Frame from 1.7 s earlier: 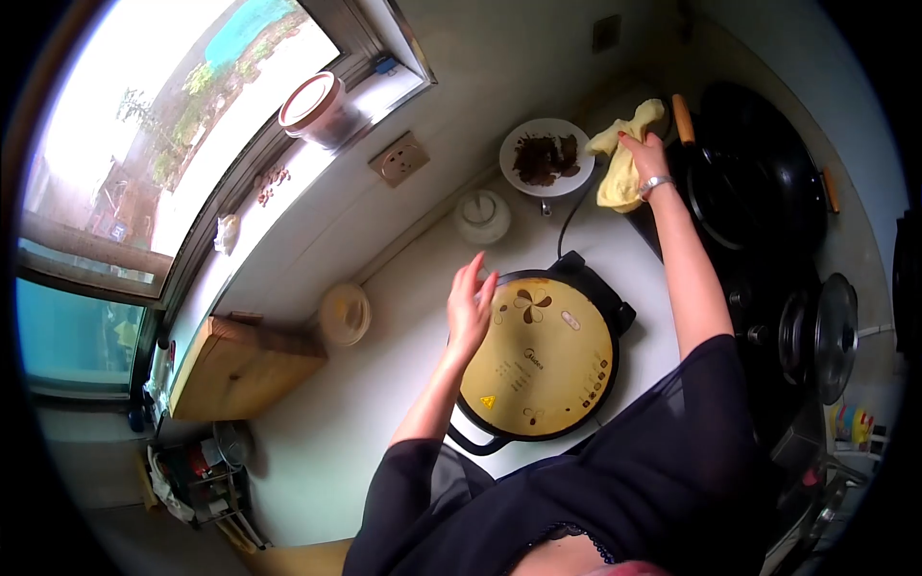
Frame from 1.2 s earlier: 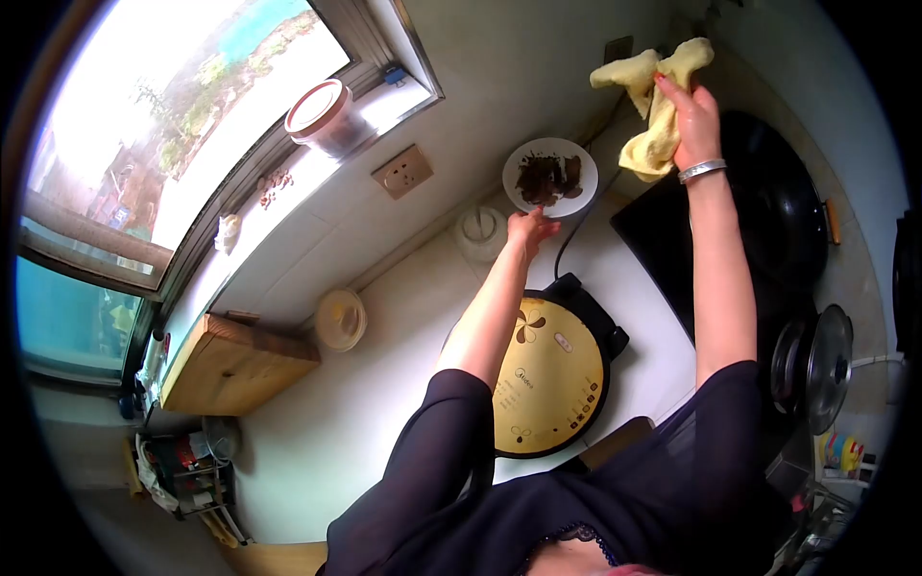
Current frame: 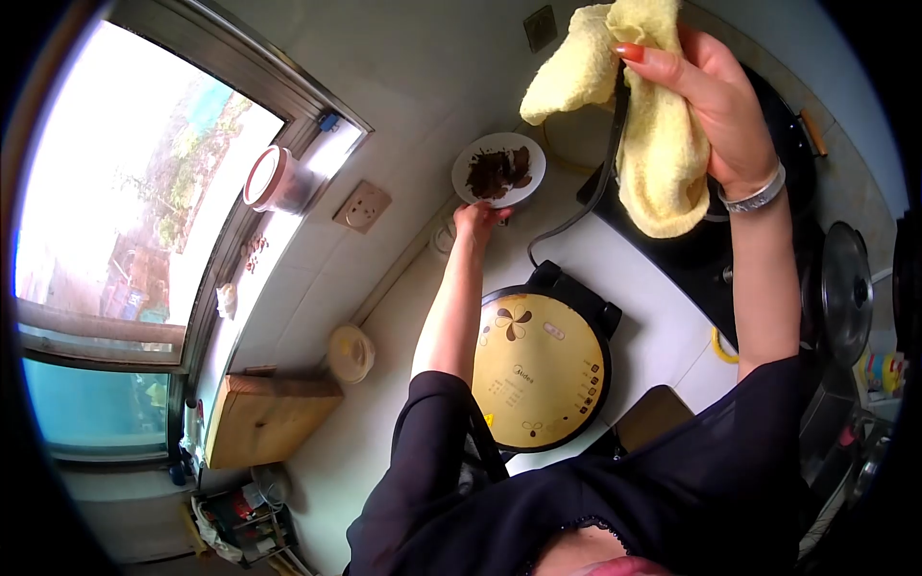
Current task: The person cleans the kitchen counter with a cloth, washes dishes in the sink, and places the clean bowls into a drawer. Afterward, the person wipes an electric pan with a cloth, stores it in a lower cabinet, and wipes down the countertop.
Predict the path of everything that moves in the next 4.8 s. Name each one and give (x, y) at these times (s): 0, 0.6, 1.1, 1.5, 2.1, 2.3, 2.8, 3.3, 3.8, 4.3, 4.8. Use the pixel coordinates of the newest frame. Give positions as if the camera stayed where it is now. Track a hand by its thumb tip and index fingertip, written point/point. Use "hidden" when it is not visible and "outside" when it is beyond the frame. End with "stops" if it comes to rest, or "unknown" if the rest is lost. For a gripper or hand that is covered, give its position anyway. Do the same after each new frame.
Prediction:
yellow cloth: (645, 115) (539, 263) (456, 542) (504, 473) (618, 383) (632, 354) (606, 471) (697, 456) (699, 439) (697, 453) (643, 498)
black power cord: (602, 184) (520, 181) (457, 437) (476, 453) (518, 437) (520, 428) (538, 408) stops
cabinet door: hidden hidden hidden hidden hidden hidden hidden (683, 406) (677, 400) (682, 407) (652, 435)
left hand: (485, 203)/(487, 196) (496, 234)/(514, 183) (449, 447)/(446, 441) (488, 496)/(485, 476) (499, 480)/(499, 467) (474, 448)/(467, 436) (467, 425)/(428, 415) (455, 429)/(430, 418) stops
right hand: (644, 48)/(612, 19) outside unknown

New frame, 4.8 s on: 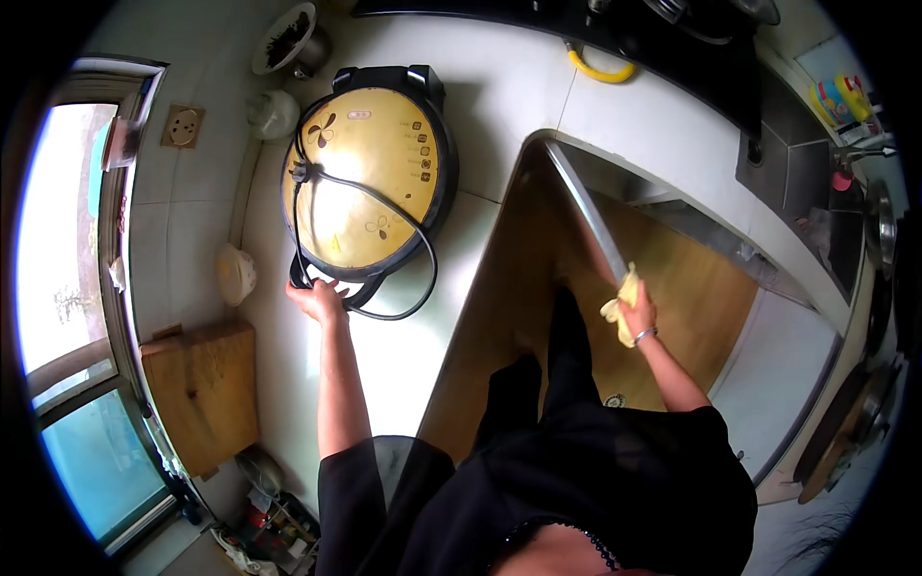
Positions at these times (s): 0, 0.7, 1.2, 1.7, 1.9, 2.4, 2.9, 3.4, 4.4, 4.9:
yellow cloth: (624, 305) (551, 128) (659, 117) (718, 159) stops
round gold and black electric pan: (366, 179) (365, 178) (361, 178) (360, 178) (353, 176) (355, 180) (484, 248) (609, 316) (598, 350) hidden
cabinet door: (586, 216) (476, 429) stops
left hand: (321, 283)/(295, 276) (320, 284)/(293, 279) (321, 283)/(294, 278) (323, 283)/(286, 272) (309, 284)/(287, 251) (305, 217)/(288, 194) (432, 320)/(365, 263) (574, 361)/(521, 319) (562, 375)/(522, 325) (533, 294)/(509, 279)
right hand: (620, 301)/(641, 276) (558, 154)/(555, 120) (661, 161)/(657, 127) (605, 171)/(607, 134) (456, 184)/(490, 151) (412, 170)/(430, 158) (587, 270)/(581, 232) (674, 328)/(672, 303) (679, 322)/(660, 308) (668, 289)/(655, 281)

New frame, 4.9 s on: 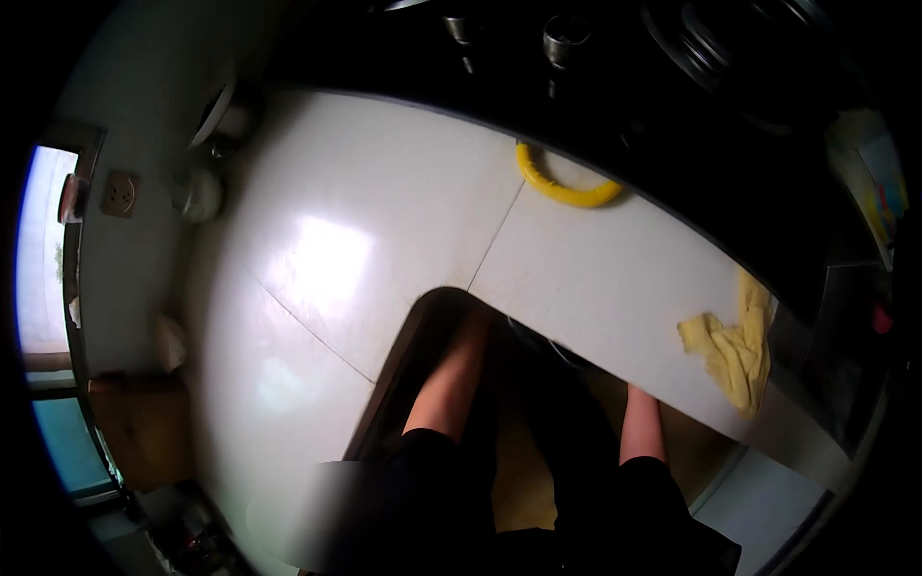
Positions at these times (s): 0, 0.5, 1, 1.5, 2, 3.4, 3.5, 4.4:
yellow cloth: (732, 346) (732, 346) (732, 346) (722, 338) (727, 320) (237, 253) (233, 248) (298, 184)
cabinet door: (396, 382) (396, 382) (396, 382) (431, 368) (387, 409) hidden hidden hidden
left hand: (529, 284)/(512, 261) (532, 281)/(517, 263) (533, 320)/(533, 302) (431, 403)/(439, 399) (413, 462)/(403, 455) (242, 436)/(229, 438) stops
right hand: (671, 344)/(661, 333) (668, 346)/(660, 335) (620, 417)/(612, 400) (687, 373)/(721, 328) (715, 372)/(727, 343) (219, 267)/(218, 234) (214, 263)/(215, 237) (269, 192)/(268, 176)

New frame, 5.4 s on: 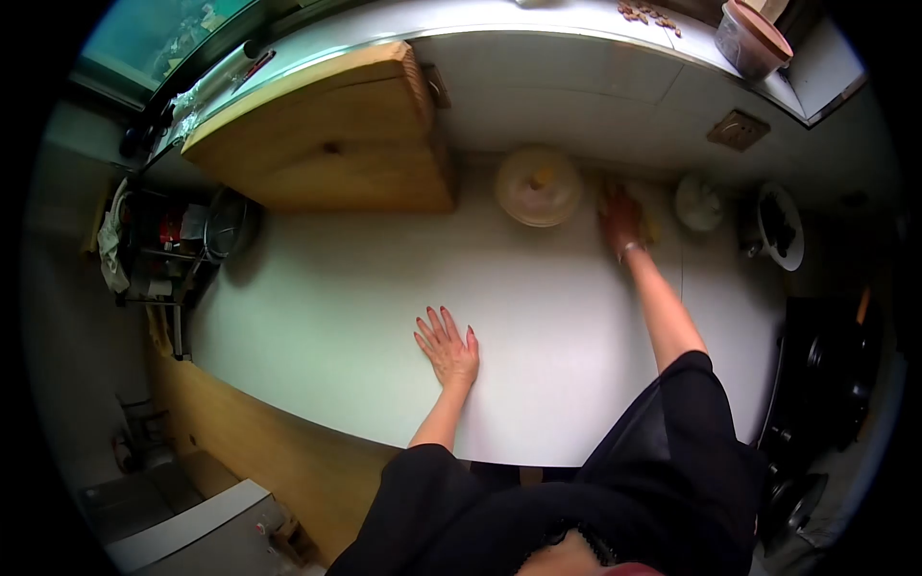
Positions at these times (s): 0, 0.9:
yellow cloth: (625, 219) (574, 406)
right hand: (599, 218)/(605, 191) (581, 430)/(574, 415)

